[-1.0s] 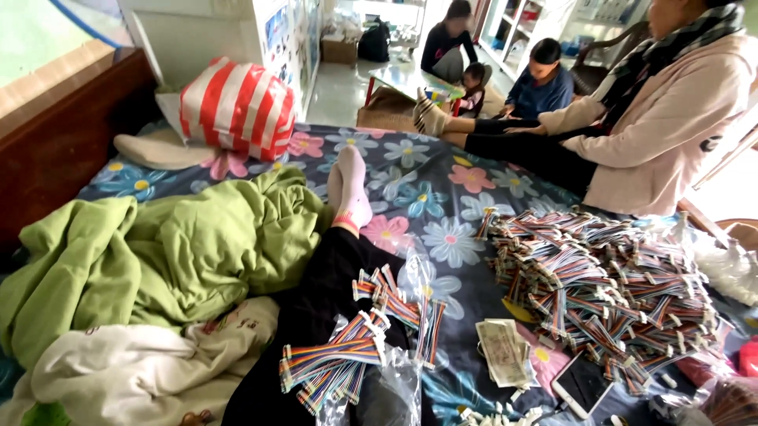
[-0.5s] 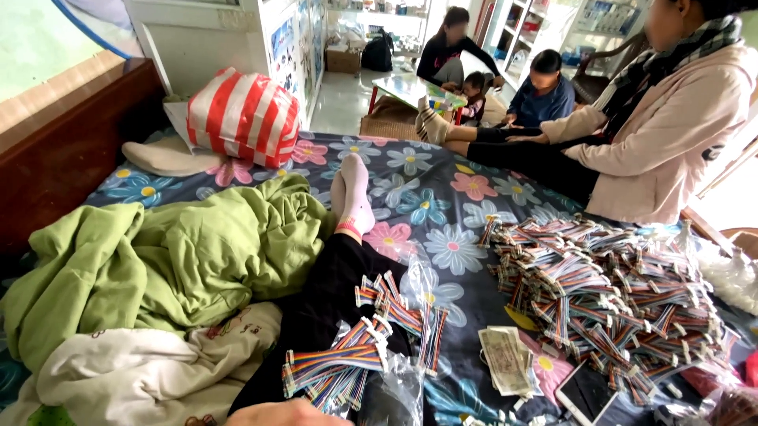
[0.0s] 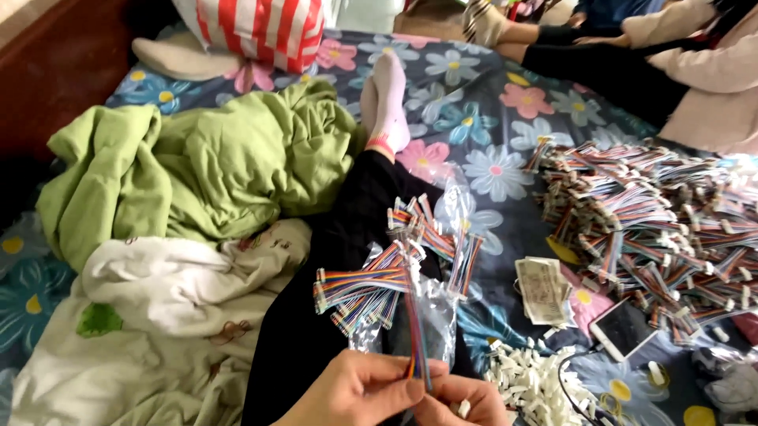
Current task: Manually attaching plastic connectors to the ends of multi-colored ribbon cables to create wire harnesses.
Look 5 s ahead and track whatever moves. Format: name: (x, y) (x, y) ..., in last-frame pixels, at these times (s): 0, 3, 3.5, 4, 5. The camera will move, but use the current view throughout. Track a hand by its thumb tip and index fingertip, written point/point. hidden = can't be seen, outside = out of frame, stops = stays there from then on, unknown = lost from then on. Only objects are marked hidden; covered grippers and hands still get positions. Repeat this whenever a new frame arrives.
multi-colored ribbon cable: (416, 335) hidden hidden hidden (350, 383)
small white plastic connector: hidden hidden hidden (419, 385) (436, 385)

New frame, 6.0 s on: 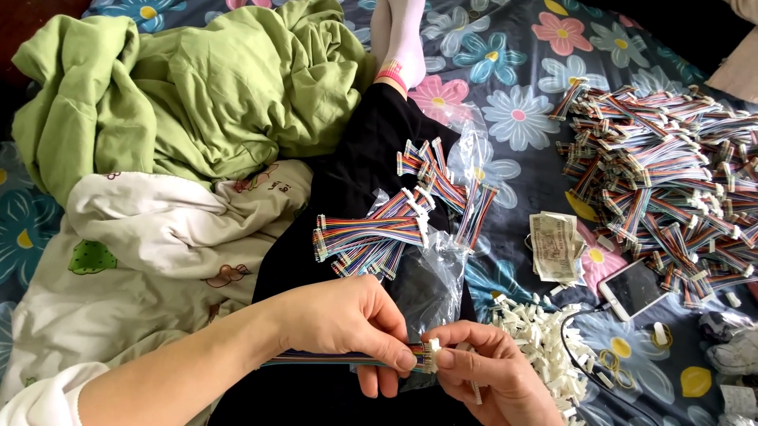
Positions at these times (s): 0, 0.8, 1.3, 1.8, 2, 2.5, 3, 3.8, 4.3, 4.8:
multi-colored ribbon cable: (341, 359) (335, 363) (335, 364) (340, 356) (336, 355) (335, 337) (337, 352) (347, 345) (356, 310) hidden
small white plastic connector: (434, 353) (426, 357) (420, 360) (417, 354) (408, 360) (418, 344) (415, 343) (415, 340) hidden hidden
left hand: (414, 367)/(399, 376) (406, 368)/(390, 379) (402, 369)/(382, 379) (406, 366)/(389, 381) (396, 367)/(368, 385) (401, 349)/(378, 352) (404, 350)/(376, 361) (397, 351)/(369, 351) (397, 336)/(404, 309) (417, 250)/(396, 199)
right hand: (440, 356)/(427, 345) (430, 360)/(418, 344) (420, 364)/(412, 351) (414, 358)/(413, 349) (404, 365)/(404, 358) (417, 353)/(411, 342) (415, 350)/(410, 340) (415, 345)/(407, 334) unknown

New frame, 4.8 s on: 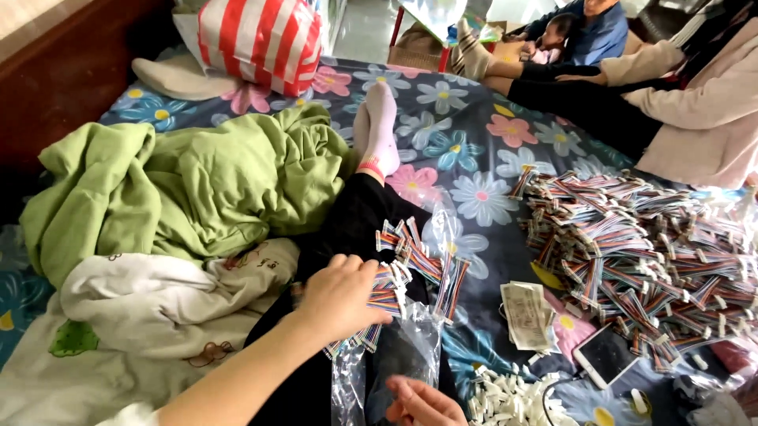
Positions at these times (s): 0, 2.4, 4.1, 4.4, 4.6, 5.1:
bundle of multi-colored ribbon cables: (379, 291) (388, 206) hidden (362, 200) (338, 202) (386, 210)
left hand: (391, 324)/(372, 277) (392, 222)/(395, 200) (421, 248)/(418, 250) (384, 218)/(389, 211) (362, 212)/(357, 212) (376, 234)/(369, 229)

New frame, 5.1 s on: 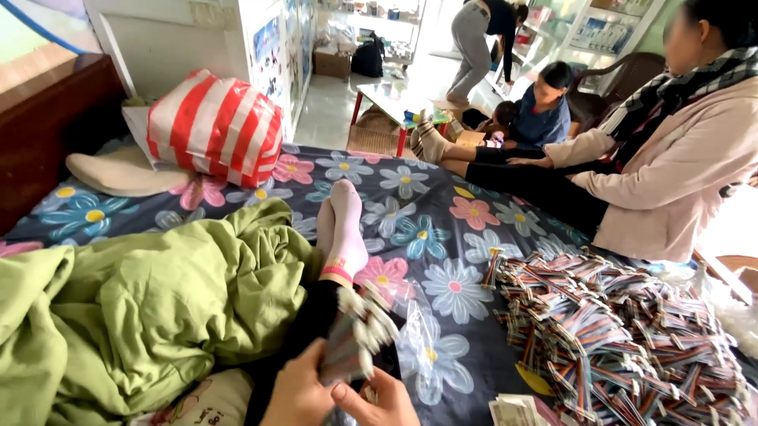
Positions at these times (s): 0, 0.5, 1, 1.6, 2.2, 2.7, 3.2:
bundle of multi-colored ribbon cables: (353, 341) (411, 360) (527, 388) (615, 341) hidden hidden hidden
left hand: (343, 377)/(335, 368) (370, 414)/(372, 356) (377, 397)/(379, 340) (355, 397)/(348, 363) (348, 409)/(340, 384) outside/(339, 408) outside/(333, 424)
right hand: (336, 383)/(341, 372) (382, 376)/(379, 359) (526, 366)/(525, 373) (622, 355)/(620, 372) (601, 417)/(577, 418) outside outside

